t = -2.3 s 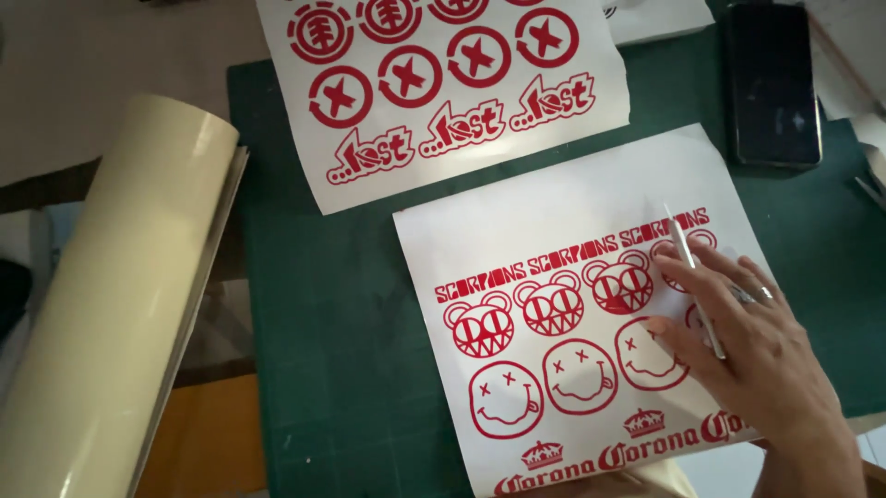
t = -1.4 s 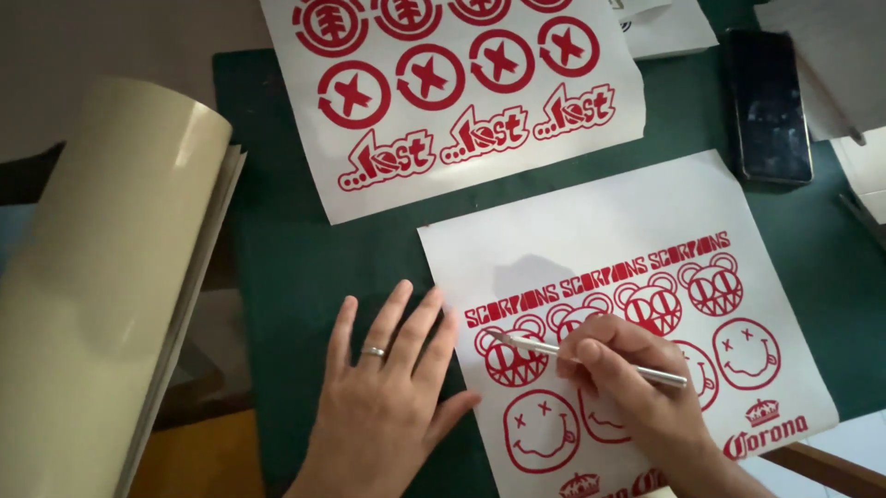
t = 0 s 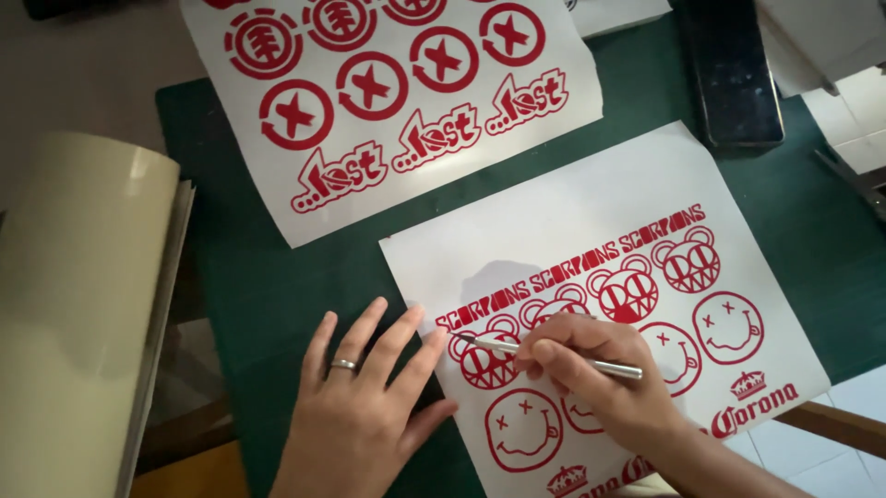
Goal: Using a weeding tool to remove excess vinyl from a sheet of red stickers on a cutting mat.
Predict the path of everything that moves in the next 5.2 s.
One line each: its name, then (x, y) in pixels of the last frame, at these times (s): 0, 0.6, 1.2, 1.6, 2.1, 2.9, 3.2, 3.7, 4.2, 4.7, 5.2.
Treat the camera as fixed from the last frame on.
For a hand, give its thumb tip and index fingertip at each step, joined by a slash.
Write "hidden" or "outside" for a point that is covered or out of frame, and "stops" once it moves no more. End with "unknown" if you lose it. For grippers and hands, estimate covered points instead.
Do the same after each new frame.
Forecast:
silver craft knife: (548, 356) (545, 356) (544, 357) (545, 357) (545, 360) (549, 361) (573, 361) (568, 366) (549, 379) (574, 367) (559, 365)
left hand: (454, 400)/(439, 333) (429, 365)/(426, 323) (450, 339)/(434, 318) (440, 325)/(429, 327) (438, 335)/(428, 325) (440, 340)/(433, 320) (441, 354)/(447, 318) (438, 354)/(443, 322) (430, 351)/(436, 328) (431, 349)/(440, 327) (423, 352)/(445, 328)
right hand: (538, 345)/(518, 361) (528, 350)/(510, 360) (529, 351)/(510, 356) (530, 351)/(510, 356) (526, 357)/(504, 354) (533, 356)/(514, 360) (551, 351)/(543, 365) (551, 352)/(538, 357) (532, 369)/(522, 371) (550, 373)/(535, 352) (546, 369)/(522, 349)

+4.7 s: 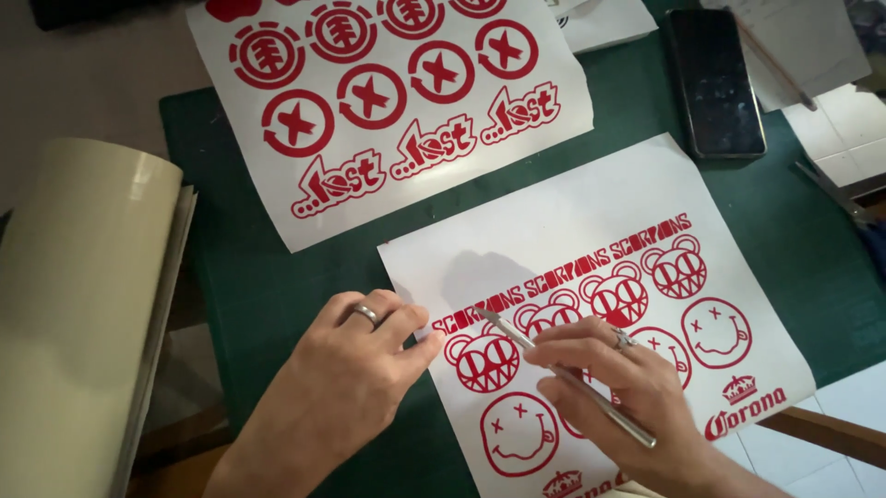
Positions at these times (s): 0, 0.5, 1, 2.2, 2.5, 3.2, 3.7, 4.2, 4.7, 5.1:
silver craft knife: (568, 376) (553, 374) (550, 372) (553, 368) (569, 366) (596, 365) (583, 359) stops
sticker sheet with red Scorpions, bear and smiley logos: (587, 326) (585, 327) (586, 330) (588, 329) (597, 328) (608, 322) stops
left hand: (428, 358)/(437, 336) (419, 361)/(441, 337) (436, 356)/(456, 320) (443, 344)/(446, 300) (432, 335)/(409, 338) (464, 318)/(442, 282) (470, 319)/(442, 287) (467, 319)/(447, 277) stops
right hand: (545, 382)/(530, 361) (541, 378)/(517, 358) (536, 377)/(516, 356) (541, 371)/(516, 350) (559, 365)/(527, 347) (587, 358)/(553, 358) (580, 359)/(544, 352) stops

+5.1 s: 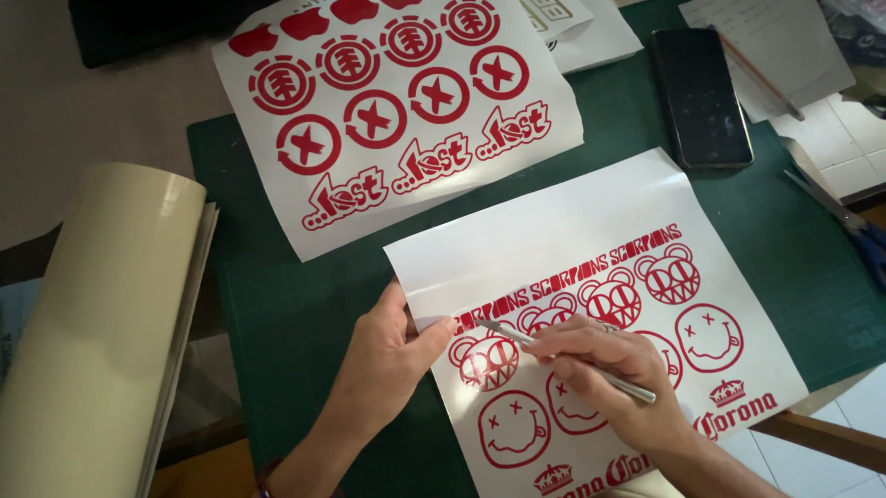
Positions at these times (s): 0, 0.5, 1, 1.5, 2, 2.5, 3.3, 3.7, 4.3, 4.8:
silver craft knife: (566, 360) (578, 338) (551, 272) stops
right hand: (560, 363)/(532, 349) (565, 348)/(539, 325) (538, 260)/(516, 293) (536, 258)/(518, 284) (531, 262)/(511, 291) (537, 258)/(517, 286) (530, 262)/(512, 295) stops

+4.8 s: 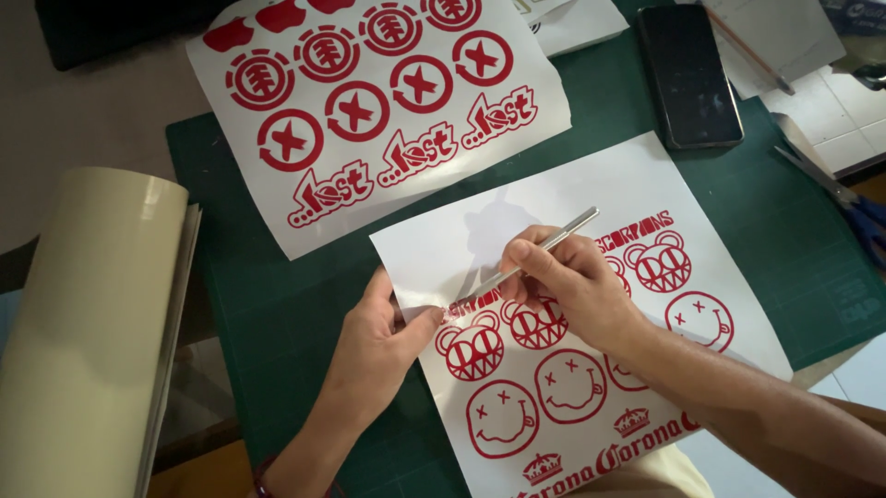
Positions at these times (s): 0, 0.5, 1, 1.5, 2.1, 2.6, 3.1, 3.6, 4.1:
silver craft knife: (529, 257) (531, 258) (521, 262) (528, 257) (523, 260) (523, 258) (545, 250) (544, 240) (546, 238)
left hand: (444, 314)/(427, 272) (430, 306)/(400, 254) (451, 324)/(430, 286) (475, 361)/(440, 304) (447, 335)/(427, 297) (452, 335)/(426, 290) (446, 315)/(427, 277) (410, 294)/(385, 250) (409, 296)/(360, 216)
right hand: (515, 248)/(496, 283) (513, 251)/(493, 284) (507, 254)/(489, 287) (515, 242)/(500, 271) (511, 252)/(493, 281) (514, 244)/(502, 274) (525, 244)/(518, 273) (530, 228)/(514, 258) (534, 222)/(522, 255)

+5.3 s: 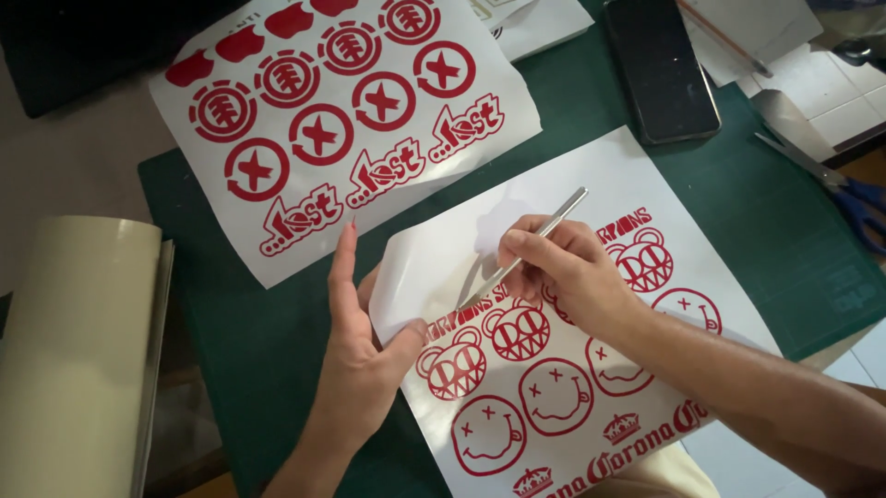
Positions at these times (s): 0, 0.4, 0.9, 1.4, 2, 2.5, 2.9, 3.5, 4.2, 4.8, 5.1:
silver craft knife: (525, 250) (520, 250) (519, 251) (520, 251) (672, 312) (629, 413) (628, 383) (651, 369) (656, 283) stops
sticker sheet with red Scorpions, bear and smiley logos: (555, 329) (555, 329) (555, 330) (556, 330) (563, 332) (628, 358) (641, 360) (657, 352) stops
left hand: (429, 318)/(360, 230) (425, 316)/(357, 228) (423, 315)/(362, 230) (424, 314)/(366, 229) (430, 325)/(362, 232) (483, 301)/(439, 200) (542, 289)/(482, 228) (539, 301)/(483, 223) (536, 301)/(484, 224) (539, 297)/(489, 225) (538, 297)/(491, 226)
right hand: (508, 238)/(501, 273) (505, 237)/(494, 272) (501, 239)/(491, 274) (504, 239)/(492, 273) (627, 320)/(593, 350) (638, 495)/(597, 437) (606, 418)/(589, 367) (636, 401)/(607, 354) (668, 265)/(636, 292) stops

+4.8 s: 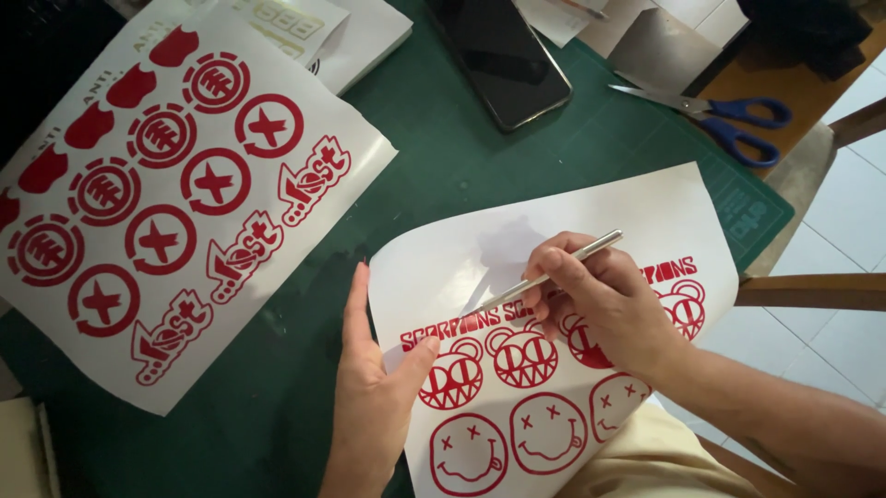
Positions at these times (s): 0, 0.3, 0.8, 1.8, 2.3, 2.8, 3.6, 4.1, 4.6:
left hand: (431, 331)/(370, 266) (431, 331)/(372, 266) (434, 329)/(377, 268) (436, 328)/(380, 268) (432, 328)/(377, 267) (433, 327)/(380, 268) (434, 331)/(380, 271) (431, 333)/(372, 271) (455, 342)/(428, 298)

